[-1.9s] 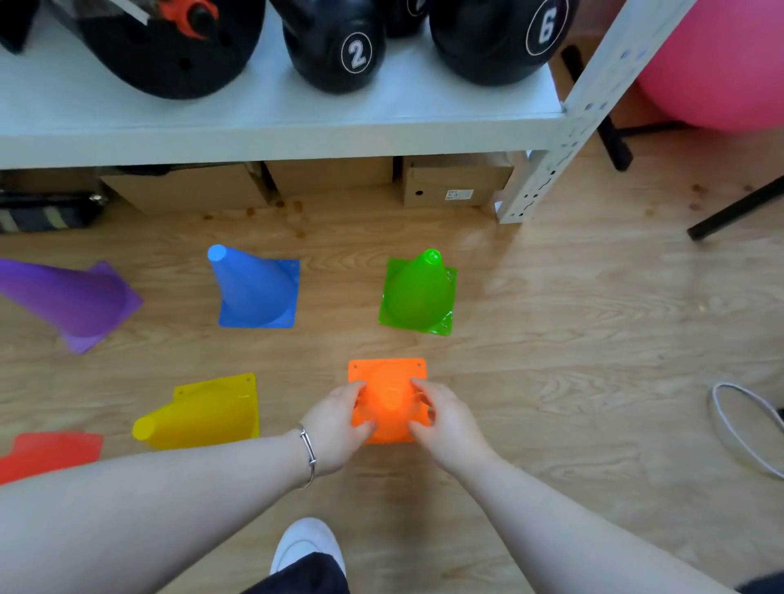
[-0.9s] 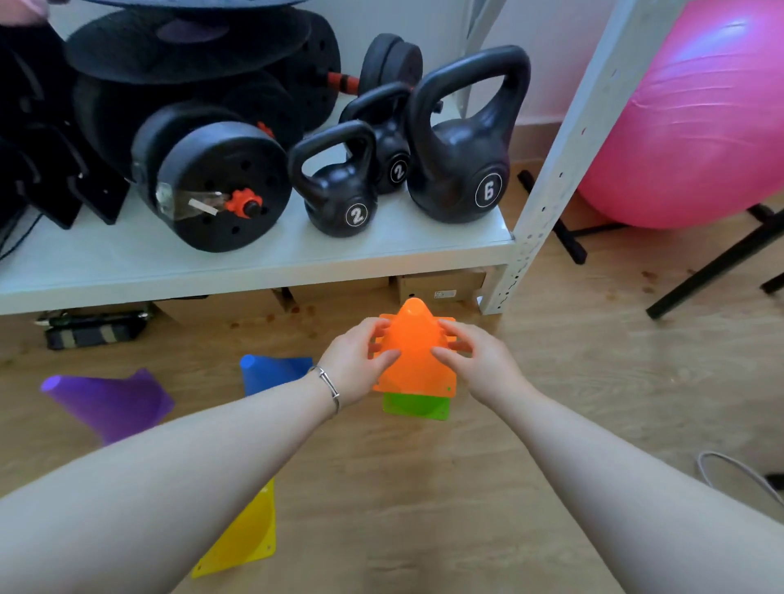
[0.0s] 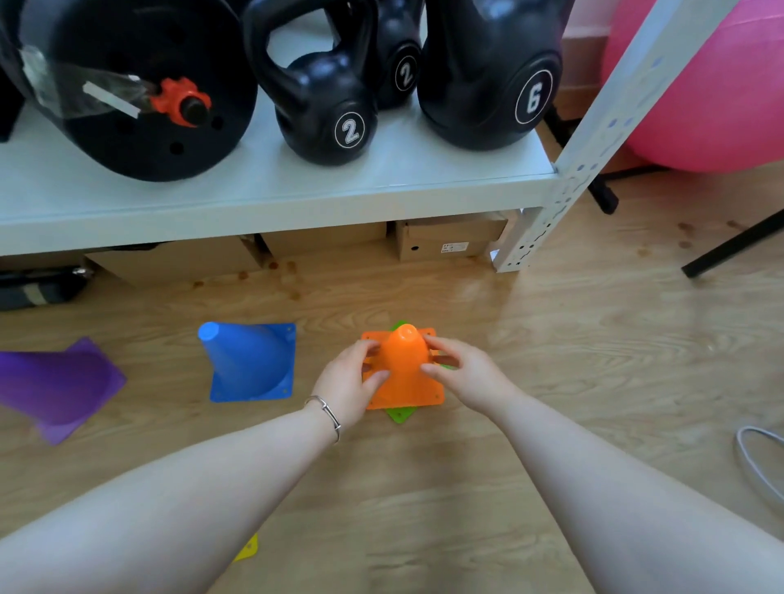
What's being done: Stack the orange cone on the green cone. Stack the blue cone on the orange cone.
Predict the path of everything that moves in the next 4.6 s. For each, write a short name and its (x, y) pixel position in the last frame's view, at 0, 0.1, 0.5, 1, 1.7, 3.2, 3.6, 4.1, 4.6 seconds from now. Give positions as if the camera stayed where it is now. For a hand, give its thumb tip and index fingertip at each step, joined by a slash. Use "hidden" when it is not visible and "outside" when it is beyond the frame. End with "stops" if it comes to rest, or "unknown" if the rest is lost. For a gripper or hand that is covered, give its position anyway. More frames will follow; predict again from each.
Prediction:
orange cone: (403, 365) (404, 360) (403, 359) (401, 365) (401, 358) (400, 349) stops
left hand: (387, 373)/(379, 344) (386, 367)/(380, 336) (389, 367)/(374, 340) (377, 371)/(374, 337) (381, 370)/(375, 335) (350, 398)/(346, 354) (262, 422)/(246, 385) (193, 389)/(176, 360) (226, 386)/(209, 353)
right hand: (423, 369)/(424, 337) (424, 366)/(426, 337) (425, 355)/(419, 325) (428, 377)/(423, 343) (425, 368)/(422, 331) (411, 390)/(424, 375) (338, 387)/(349, 363) (265, 358)/(266, 327) (254, 375)/(263, 332)

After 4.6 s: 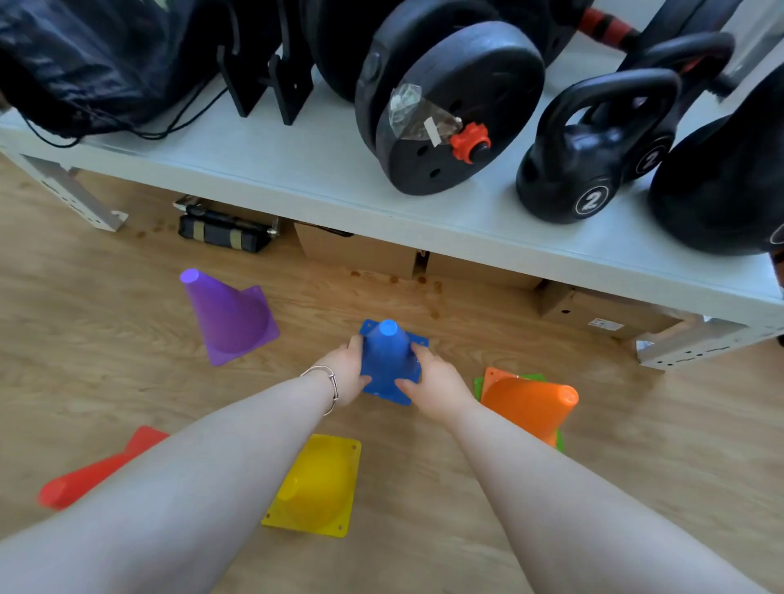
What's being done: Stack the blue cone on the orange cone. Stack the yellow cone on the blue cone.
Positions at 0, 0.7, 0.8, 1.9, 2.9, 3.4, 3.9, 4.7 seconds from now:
blue cone: (390, 359) (406, 348) (417, 346) (556, 409) (531, 417) (534, 418) (530, 430) (530, 430)
left hand: (367, 376)/(358, 340) (379, 362)/(373, 325) (390, 360)/(383, 321) (521, 422)/(523, 378) (497, 433)/(502, 389) (493, 427)/(503, 384) (426, 422)/(438, 375) (215, 500)/(215, 429)
right hand: (401, 378)/(413, 341) (427, 360)/(436, 320) (437, 358)/(447, 316) (588, 434)/(592, 388) (555, 451)/(563, 403) (557, 446)/(566, 405) (513, 473)/(521, 436) (331, 489)/(335, 421)

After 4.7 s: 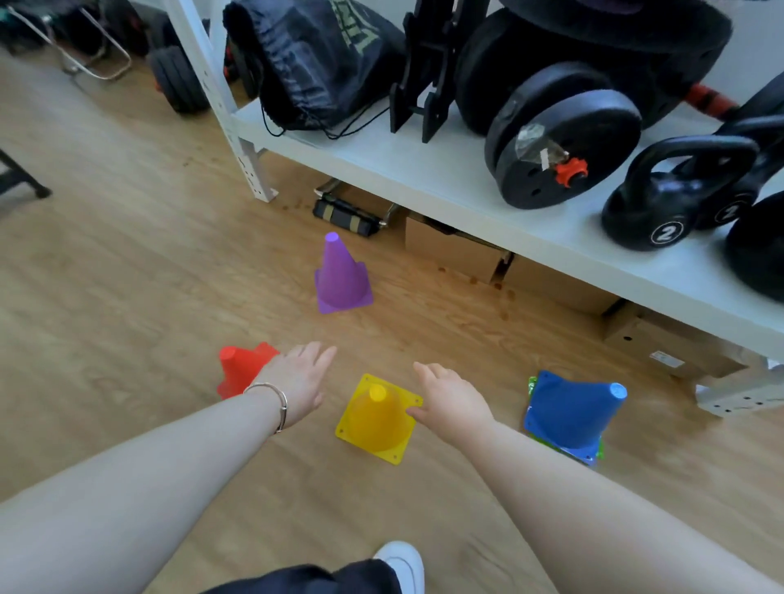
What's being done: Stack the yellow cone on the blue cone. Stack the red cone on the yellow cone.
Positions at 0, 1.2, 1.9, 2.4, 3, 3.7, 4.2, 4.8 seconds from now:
yellow cone: (379, 415) (395, 394) (543, 331) (616, 382) (587, 410) (585, 411) (586, 412) (583, 404)
left hand: (325, 389)/(334, 342) (373, 403)/(373, 368) (520, 336)/(523, 296) (588, 382)/(591, 346) (567, 412)/(566, 380) (560, 412)/(562, 383) (555, 414)/(558, 382) (471, 393)/(475, 356)
right hand: (407, 406)/(417, 362) (407, 411)/(420, 376) (565, 350)/(581, 309) (632, 403)/(647, 367) (594, 433)/(609, 397) (584, 434)/(602, 402) (582, 438)/(609, 428) (520, 425)/(540, 418)

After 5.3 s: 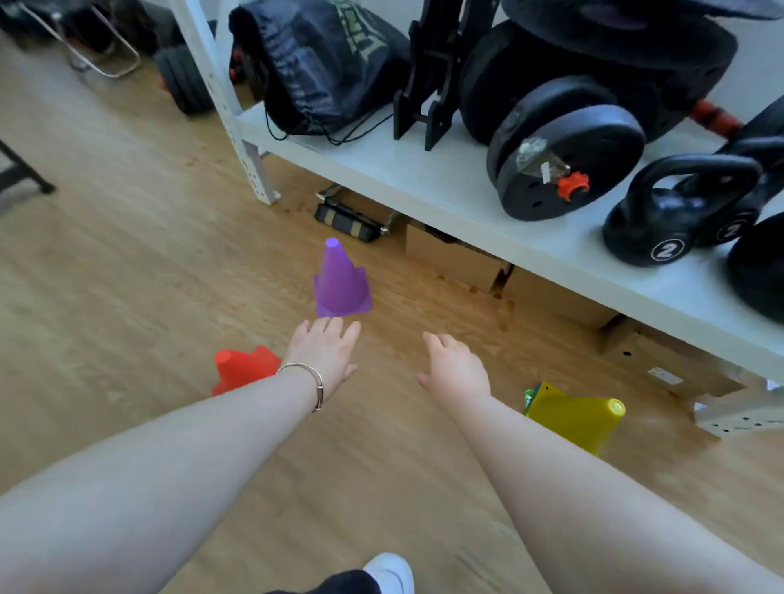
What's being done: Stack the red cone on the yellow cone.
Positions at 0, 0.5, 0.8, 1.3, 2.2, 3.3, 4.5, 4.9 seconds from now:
red cone: (244, 369) (244, 369) (244, 369) (248, 385) (365, 353) (662, 389) (584, 429) (595, 427)
left hand: (358, 362)/(355, 317) (209, 363)/(190, 314) (202, 406)/(187, 363) (229, 409)/(217, 383) (348, 360)/(345, 334) (617, 378)/(641, 348) (551, 424)/(569, 397) (557, 414)/(567, 380)
right hand: (419, 373)/(428, 333) (318, 358)/(316, 316) (270, 374)/(274, 333) (260, 392)/(265, 354) (374, 362)/(384, 330) (657, 399)/(689, 378) (584, 441)/(604, 417) (589, 434)/(619, 401)

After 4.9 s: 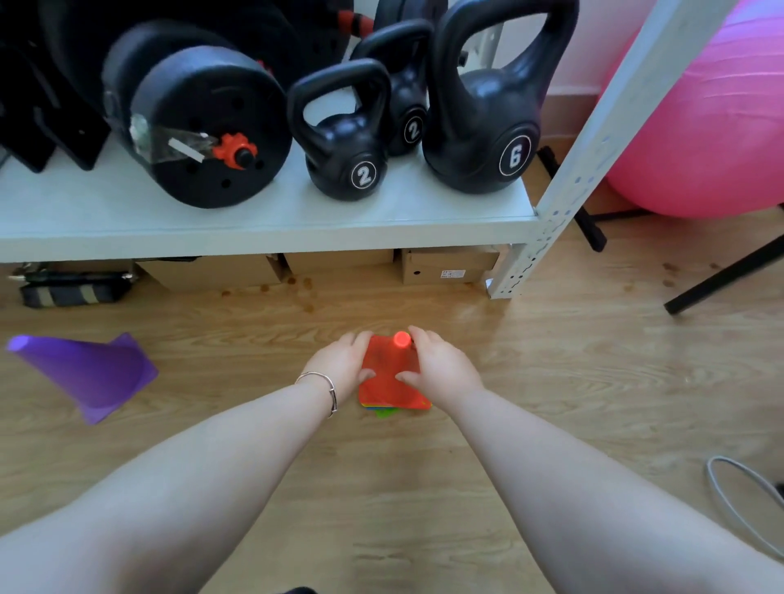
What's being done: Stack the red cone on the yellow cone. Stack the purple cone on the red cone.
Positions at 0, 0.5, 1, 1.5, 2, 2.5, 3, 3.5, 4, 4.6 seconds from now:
red cone: (393, 370) (377, 383) stops
purple cone: (94, 372) (94, 372) (94, 372) (94, 372) (92, 374) (109, 369) (162, 355) (268, 294) (374, 296) (397, 360)
left hand: (372, 371)/(369, 332) (204, 350)/(163, 302) (87, 406)/(41, 385) (36, 401)/outside (65, 395)/(44, 378) (70, 384)/(70, 363) (124, 369)/(122, 338) (228, 305)/(233, 263) (346, 298)/(350, 262) (376, 361)/(379, 331)
right hand: (399, 375)/(412, 328) (313, 336)/(324, 292) (186, 349)/(186, 301) (105, 355)/(99, 314) (90, 370)/(90, 345) (97, 367)/(98, 338) (154, 356)/(159, 322) (269, 297)/(274, 256) (387, 296)/(398, 260) (408, 360)/(415, 332)

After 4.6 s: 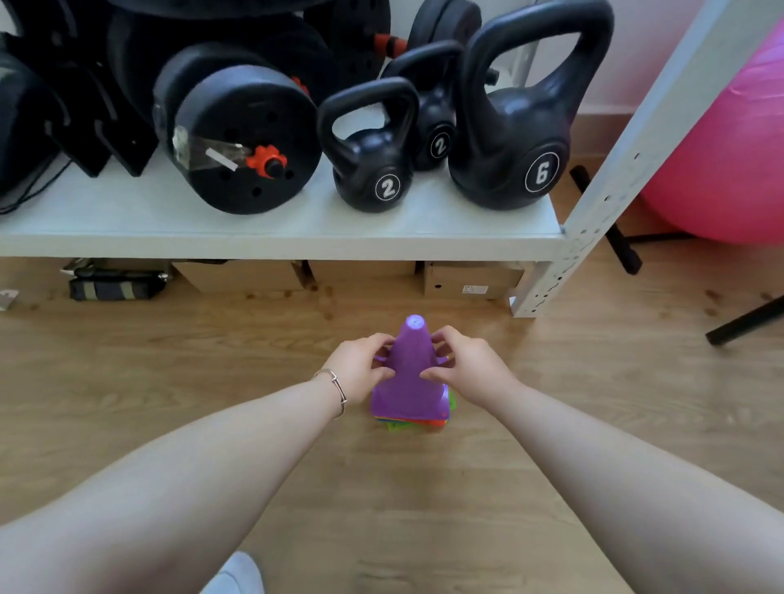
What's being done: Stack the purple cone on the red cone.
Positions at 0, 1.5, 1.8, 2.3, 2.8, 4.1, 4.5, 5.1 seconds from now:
purple cone: (412, 374) (412, 380) (412, 380) (412, 380) (414, 381) (409, 397) stops
left hand: (389, 373)/(394, 342) (375, 411)/(373, 382) (379, 414)/(377, 388) (370, 418)/(378, 392) (370, 413)/(380, 395) (373, 416)/(374, 385) (370, 424)/(386, 389) (376, 402)/(381, 388)
right hand: (422, 374)/(431, 346) (466, 397)/(460, 375) (436, 423)/(450, 376) (437, 415)/(445, 370) (442, 419)/(445, 387) (447, 403)/(432, 380) (449, 399)/(434, 372) (442, 390)/(436, 386)

